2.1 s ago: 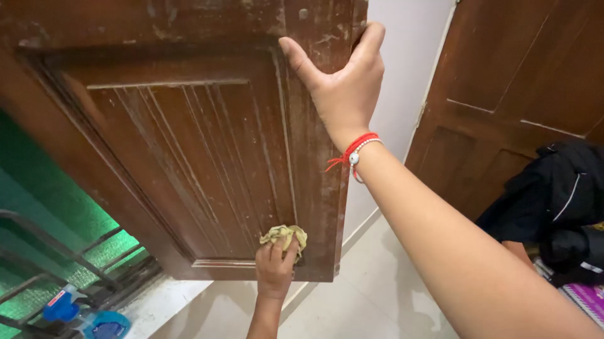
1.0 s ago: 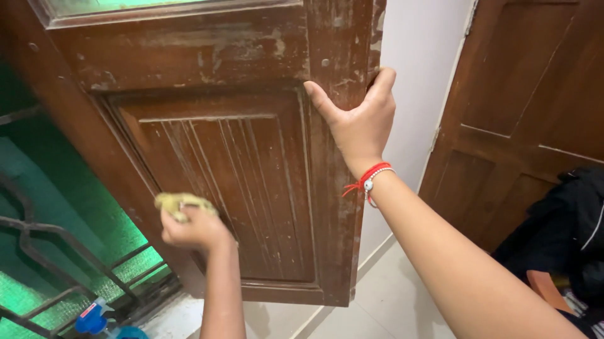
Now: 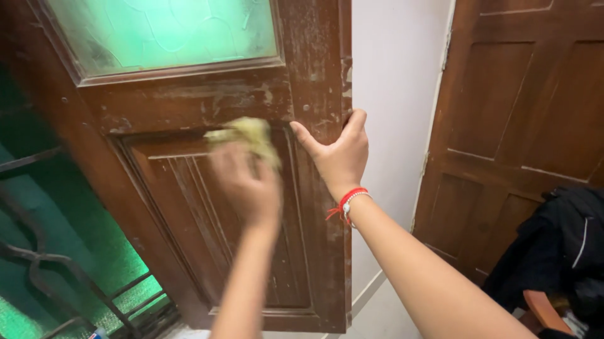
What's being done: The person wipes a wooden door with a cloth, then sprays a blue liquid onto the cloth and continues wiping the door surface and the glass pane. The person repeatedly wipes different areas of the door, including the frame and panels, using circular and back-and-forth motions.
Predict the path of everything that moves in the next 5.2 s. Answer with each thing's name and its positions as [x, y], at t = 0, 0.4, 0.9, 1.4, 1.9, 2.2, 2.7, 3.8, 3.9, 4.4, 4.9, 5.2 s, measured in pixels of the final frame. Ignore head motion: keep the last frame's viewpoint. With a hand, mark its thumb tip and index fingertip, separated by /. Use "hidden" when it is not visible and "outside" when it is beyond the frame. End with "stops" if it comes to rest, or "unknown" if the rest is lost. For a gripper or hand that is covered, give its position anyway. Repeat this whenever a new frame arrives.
yellow cloth: [247, 138] [179, 155] [215, 160] [269, 150] [250, 148] [208, 165] [280, 153] [245, 146] [272, 145] [289, 174] [307, 221] [299, 149]
wooden door with frosted glass pane: [198, 104] [203, 99] [198, 102] [207, 99] [191, 99] [201, 102] [207, 100] [211, 101] [210, 100] [218, 101] [210, 102] [210, 104]
left hand: [260, 156]/[244, 142] [176, 156]/[158, 140] [206, 158]/[197, 149] [265, 148]/[259, 139] [246, 152]/[242, 141] [198, 162]/[189, 144] [275, 159]/[272, 142] [238, 147]/[238, 141] [271, 154]/[266, 143] [282, 187]/[288, 170] [306, 233]/[305, 211] [292, 171]/[293, 143]
right hand: [293, 125]/[341, 119] [301, 124]/[350, 123] [298, 124]/[347, 121] [302, 121]/[351, 119] [289, 120]/[340, 115] [297, 125]/[347, 122] [302, 125]/[352, 121] [308, 122]/[356, 119] [310, 123]/[358, 120] [314, 123]/[362, 119] [311, 125]/[358, 123] [311, 126]/[361, 125]

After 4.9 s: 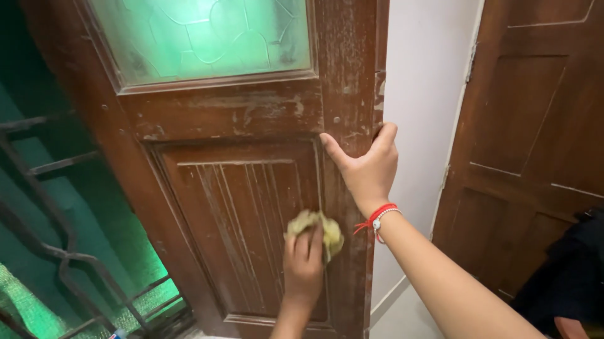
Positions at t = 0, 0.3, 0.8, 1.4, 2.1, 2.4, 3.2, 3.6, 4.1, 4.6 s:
yellow cloth: [318, 231] [311, 159] [323, 244] [306, 203] [284, 166] [283, 152] [305, 186] [293, 160] [306, 253] [294, 223]
wooden door with frosted glass pane: [226, 113] [227, 115] [232, 107] [228, 100] [220, 113] [224, 108] [255, 109] [252, 112] [248, 109] [233, 108]
left hand: [317, 243]/[317, 221] [304, 181]/[305, 153] [320, 256]/[325, 238] [305, 220]/[293, 208] [271, 187]/[266, 173] [275, 172]/[275, 158] [294, 104]/[262, 67] [269, 83]/[261, 73] [259, 82]/[255, 69] [245, 80]/[240, 65]
right hand: [323, 136]/[371, 134] [323, 136]/[373, 136] [329, 131]/[376, 128] [324, 241]/[306, 222] [292, 184]/[283, 170] [294, 172]/[287, 156] [318, 208]/[309, 185] [310, 147]/[304, 131] [317, 251]/[315, 243] [306, 238]/[301, 221]

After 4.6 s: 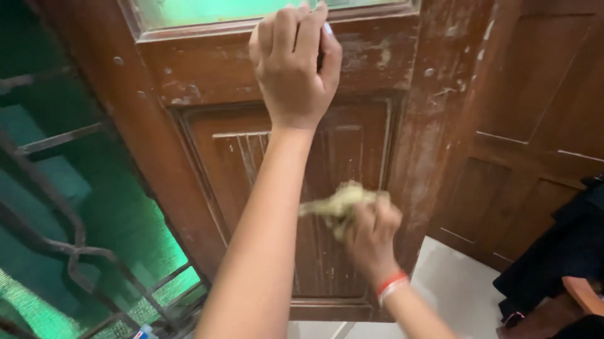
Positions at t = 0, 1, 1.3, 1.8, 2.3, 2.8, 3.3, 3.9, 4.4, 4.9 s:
yellow cloth: [344, 205] [354, 172] [359, 247] [360, 217] [367, 139] [362, 251] [360, 221] [378, 121] [359, 317] [311, 314]
wooden door with frosted glass pane: [281, 71] [288, 76] [292, 71] [291, 72] [287, 72] [288, 76] [287, 79] [288, 76] [300, 74] [298, 73]
left hand: [325, 29]/[323, 7] [326, 40]/[326, 15] [330, 36]/[328, 11] [323, 38]/[323, 13] [323, 36]/[321, 9] [325, 40]/[325, 16] [324, 44]/[324, 17] [324, 42]/[326, 14] [338, 40]/[339, 8] [333, 40]/[335, 8]
right hand: [357, 221]/[355, 203] [371, 184]/[369, 168] [365, 278]/[365, 255] [374, 237]/[375, 222] [360, 175]/[364, 144] [371, 275]/[365, 257] [359, 241]/[364, 226] [385, 143]/[385, 123] [369, 325]/[365, 317] [326, 326]/[318, 320]

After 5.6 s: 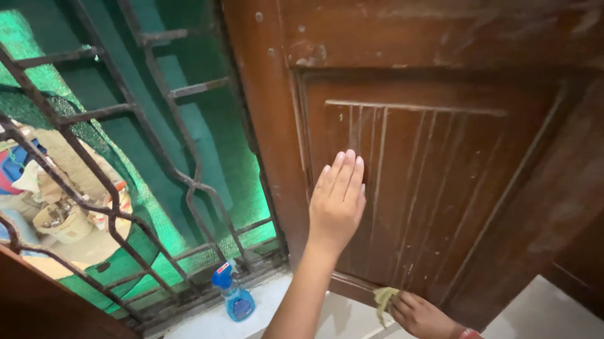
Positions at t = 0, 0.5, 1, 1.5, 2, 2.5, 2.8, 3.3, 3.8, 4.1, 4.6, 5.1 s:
yellow cloth: [384, 300] [401, 309] [419, 318] [325, 271] [426, 328] [318, 257] [364, 269] [248, 169] [230, 197] [226, 153] [282, 262] [226, 158]
wooden door with frosted glass pane: [434, 40] [431, 42] [387, 50] stops
left hand: [360, 186]/[358, 159] [361, 221]/[365, 193] [343, 313]/[341, 288] outside/[335, 336] [376, 325]/[375, 326] [343, 336]/[341, 336] [360, 317]/[357, 318] [319, 272]/[326, 274] [238, 223]/[241, 220] [248, 213]/[250, 213] [266, 270]/[266, 267] [266, 261]/[268, 262]
right hand: [402, 321]/[390, 304] [328, 278]/[321, 272] outside/[424, 323] [339, 288]/[334, 278] outside/[430, 332] [330, 272]/[324, 263] [379, 286]/[372, 275] [278, 170]/[263, 156] [244, 200]/[231, 190] [246, 152]/[217, 137] [286, 270]/[282, 259] [241, 151]/[231, 140]

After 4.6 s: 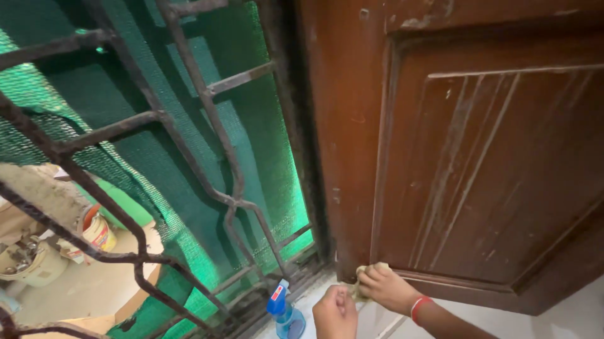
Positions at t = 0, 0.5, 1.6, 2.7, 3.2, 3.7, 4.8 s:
yellow cloth: [361, 282] [324, 167] [337, 200] [487, 6] outside outside outside
left hand: [347, 296]/[346, 292] [350, 287]/[351, 286] [337, 258]/[338, 257] outside outside outside outside
right hand: [368, 292]/[361, 279] [340, 156]/[333, 142] [349, 191]/[333, 181] outside outside outside outside

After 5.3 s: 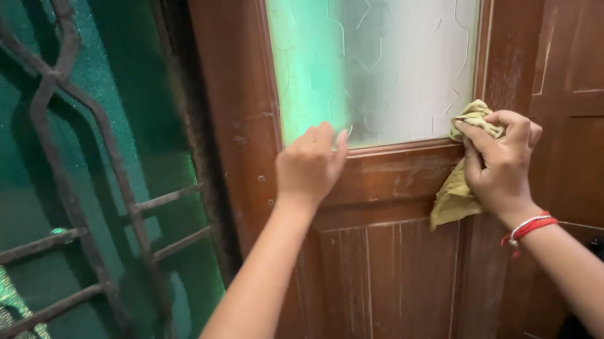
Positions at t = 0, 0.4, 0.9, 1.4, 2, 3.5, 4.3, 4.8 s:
yellow cloth: [467, 160] [516, 21] [530, 149] [530, 87] [530, 17] [205, 22] hidden hidden
left hand: [343, 132]/[326, 142] [394, 96]/[381, 116] [398, 106]/[385, 122] [395, 110]/[382, 126] [397, 106]/[385, 123] [206, 67]/[203, 78] outside outside
right hand: [468, 141]/[462, 129] outside [522, 122]/[514, 113] unknown

